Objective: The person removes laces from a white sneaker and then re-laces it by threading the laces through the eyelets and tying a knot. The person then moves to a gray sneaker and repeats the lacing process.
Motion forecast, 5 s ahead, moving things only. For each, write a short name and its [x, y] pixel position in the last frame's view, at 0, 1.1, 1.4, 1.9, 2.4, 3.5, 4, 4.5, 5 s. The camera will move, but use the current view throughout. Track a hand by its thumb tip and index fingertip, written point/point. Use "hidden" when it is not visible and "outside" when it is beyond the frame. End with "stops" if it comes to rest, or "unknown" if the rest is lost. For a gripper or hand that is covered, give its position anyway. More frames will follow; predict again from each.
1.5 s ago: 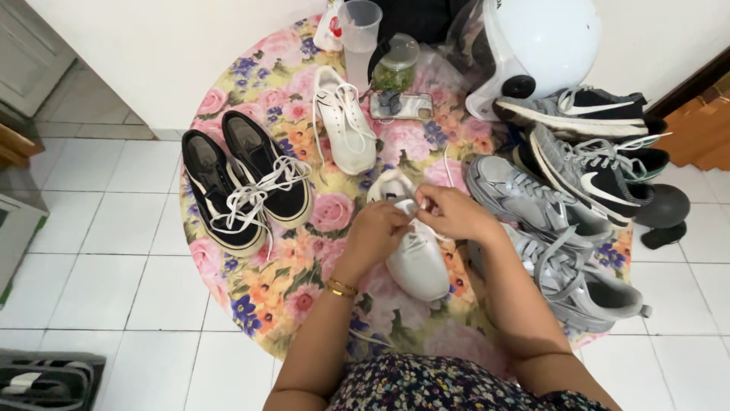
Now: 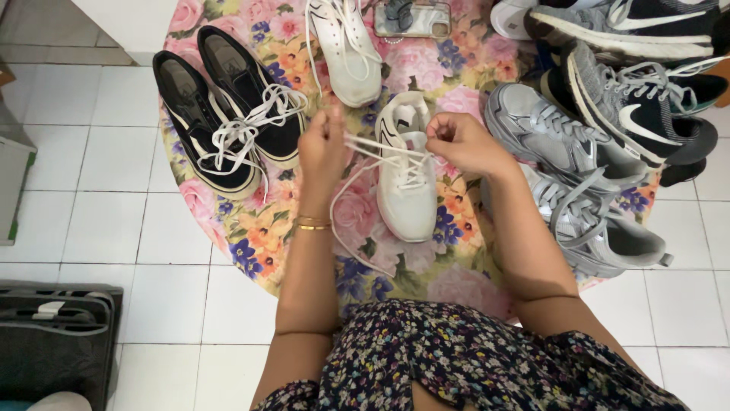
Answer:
white shoelace: [367, 158] [396, 163] [402, 167] [401, 163] [414, 165] [429, 153] [443, 159] [429, 152] [416, 162]
left hand: [348, 111]/[347, 118] [384, 145]/[380, 127] [400, 162]/[407, 141] [395, 169]/[402, 150] [392, 164]/[396, 156] [397, 172]/[396, 163] [392, 166]/[393, 158] [423, 179]/[417, 172] [415, 178]/[409, 173]
right hand: [429, 147]/[432, 143] [423, 160]/[423, 151] [412, 170]/[411, 156] [408, 172]/[411, 162] [438, 155]/[424, 155] [505, 89]/[481, 94] [630, 50]/[616, 60] [451, 137]/[450, 113] [431, 154]/[434, 149]

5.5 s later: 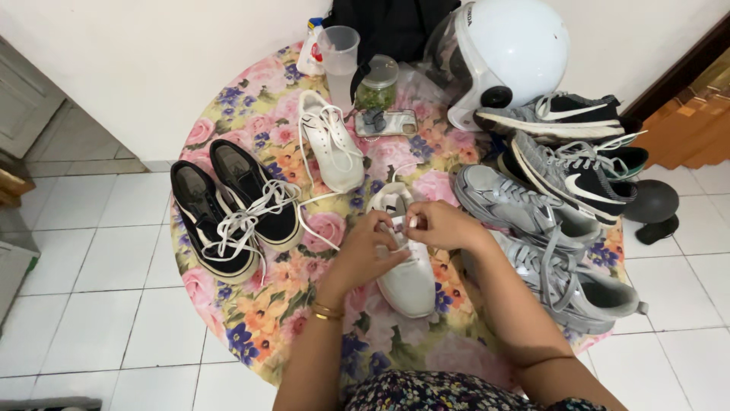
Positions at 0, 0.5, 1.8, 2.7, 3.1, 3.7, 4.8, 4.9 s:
left hand: [406, 257]/[396, 253] [403, 260]/[390, 259] [414, 243]/[412, 221] [387, 234]/[384, 227] [375, 225]/[359, 197] [375, 230]/[379, 224] [397, 260]/[398, 237] [396, 258]/[398, 240]
right hand: [410, 234]/[413, 227] [410, 231]/[412, 226] [416, 235]/[417, 227] [418, 234]/[421, 229] [418, 235]/[421, 231] [419, 234]/[419, 231] [409, 256]/[411, 248] [405, 255]/[411, 246]

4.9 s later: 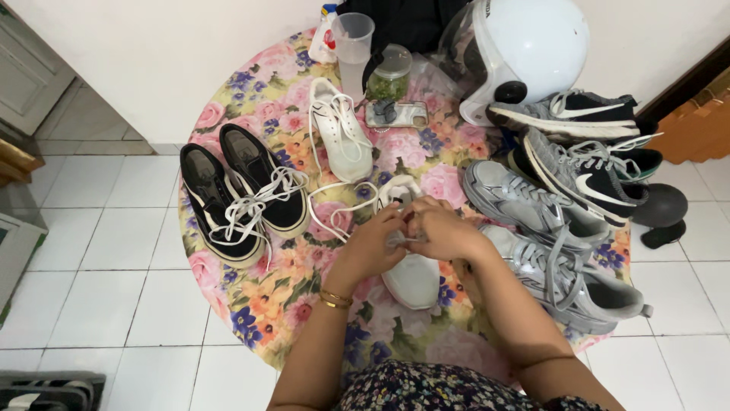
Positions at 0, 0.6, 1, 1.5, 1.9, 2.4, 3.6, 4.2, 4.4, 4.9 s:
white shoelace: [403, 241] [404, 240] [408, 232] [407, 238] [418, 232] [412, 236] [417, 243] stops
left hand: [402, 250]/[405, 233] [393, 241]/[396, 234] [394, 239]/[396, 234] [393, 240]/[395, 234] [394, 240]/[395, 234] [392, 241]/[394, 234] [416, 256]/[413, 246] stops
right hand: [411, 248]/[418, 239] [417, 242]/[416, 238] [424, 238]/[417, 213] [416, 245]/[410, 239] [454, 200]/[457, 183] [428, 227]/[423, 221] [419, 230]/[416, 212] [423, 229]/[423, 223] stops

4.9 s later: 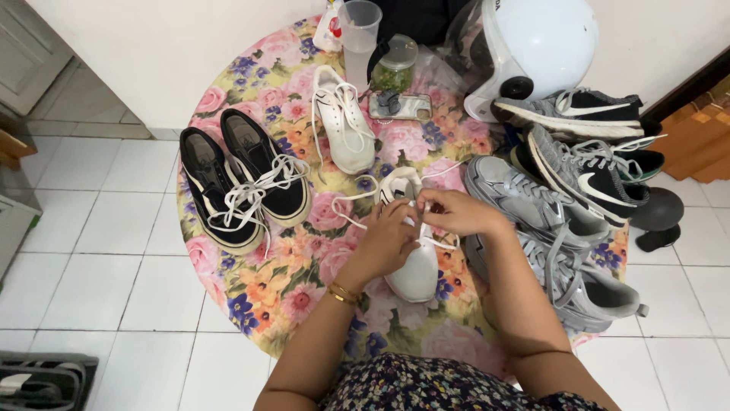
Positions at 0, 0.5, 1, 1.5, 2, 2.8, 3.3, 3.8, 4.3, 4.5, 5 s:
white shoelace: [419, 237] [419, 237] [409, 234] [395, 230] [409, 229] [418, 241] [395, 227] [363, 224] [394, 232] [366, 225] [347, 223]
left hand: [418, 248]/[412, 242] [425, 247]/[415, 238] [411, 242]/[401, 232] [386, 222]/[381, 219] [418, 243]/[411, 234] [417, 244]/[413, 232] [390, 220]/[384, 214] [332, 195]/[331, 195] [380, 223]/[380, 221] [327, 202]/[334, 197] [323, 192]/[307, 179]
right hand: [425, 218]/[423, 214] [424, 221]/[424, 214] [424, 222]/[424, 215] [425, 221]/[424, 213] [422, 220]/[422, 213] [423, 221]/[423, 214] [423, 221]/[422, 214] [422, 222]/[422, 214] [416, 224]/[417, 217] [415, 225]/[417, 217] [412, 238]/[410, 216]

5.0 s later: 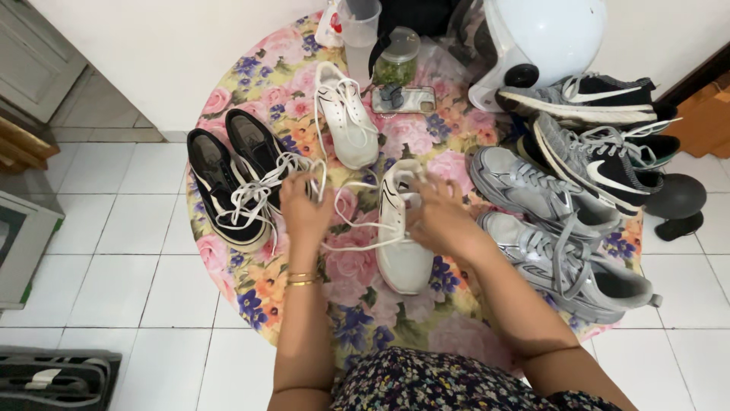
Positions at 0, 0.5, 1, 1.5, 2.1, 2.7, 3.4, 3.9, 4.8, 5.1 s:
white sneaker: [405, 229] [405, 231] [416, 223] [419, 222] [422, 220] [420, 220] [417, 221] [417, 219] [419, 220] [412, 226]
white shoelace: [348, 217] [340, 207] [380, 205] [397, 214] [406, 233] [409, 225] [436, 198] [467, 197] [393, 219] [400, 232]
left hand: [324, 187]/[308, 175] [407, 241]/[414, 206] [394, 227]/[401, 211] [396, 226]/[402, 212] [393, 227]/[401, 213] [394, 226]/[400, 215] [392, 224]/[393, 219] [407, 233]/[401, 215] [427, 234]/[423, 227] [424, 241]/[415, 239]
right hand: [413, 232]/[411, 209] [413, 243]/[415, 234] [417, 223]/[416, 216] [416, 218]/[415, 213] [419, 221]/[415, 216] [420, 227]/[413, 216] [499, 143]/[492, 153] [595, 130]/[581, 139] [423, 207]/[415, 184] [422, 209]/[418, 197]

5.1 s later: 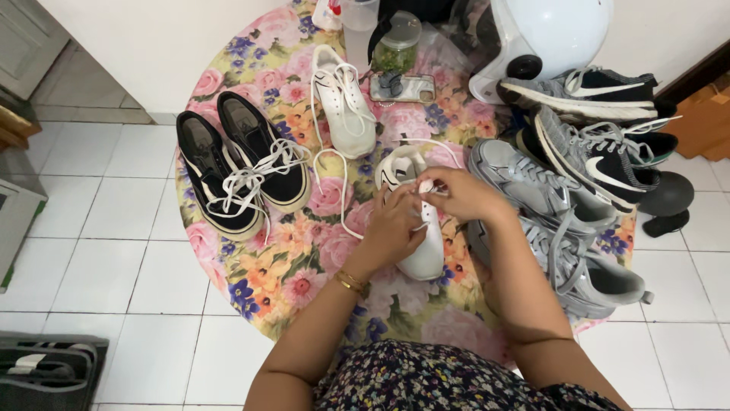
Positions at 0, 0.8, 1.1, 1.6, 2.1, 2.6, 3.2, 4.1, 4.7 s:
white shoelace: [401, 223] [390, 228] [389, 229] [401, 233] [393, 216] [383, 189] [360, 201] [351, 196] [362, 207]
left hand: [425, 231]/[416, 229] [427, 235]/[417, 229] [435, 235]/[430, 234] [428, 238]/[418, 235] [401, 218]/[400, 218] [420, 229]/[410, 211] [340, 201]/[340, 204] [414, 242]/[396, 219] [335, 195]/[339, 196]

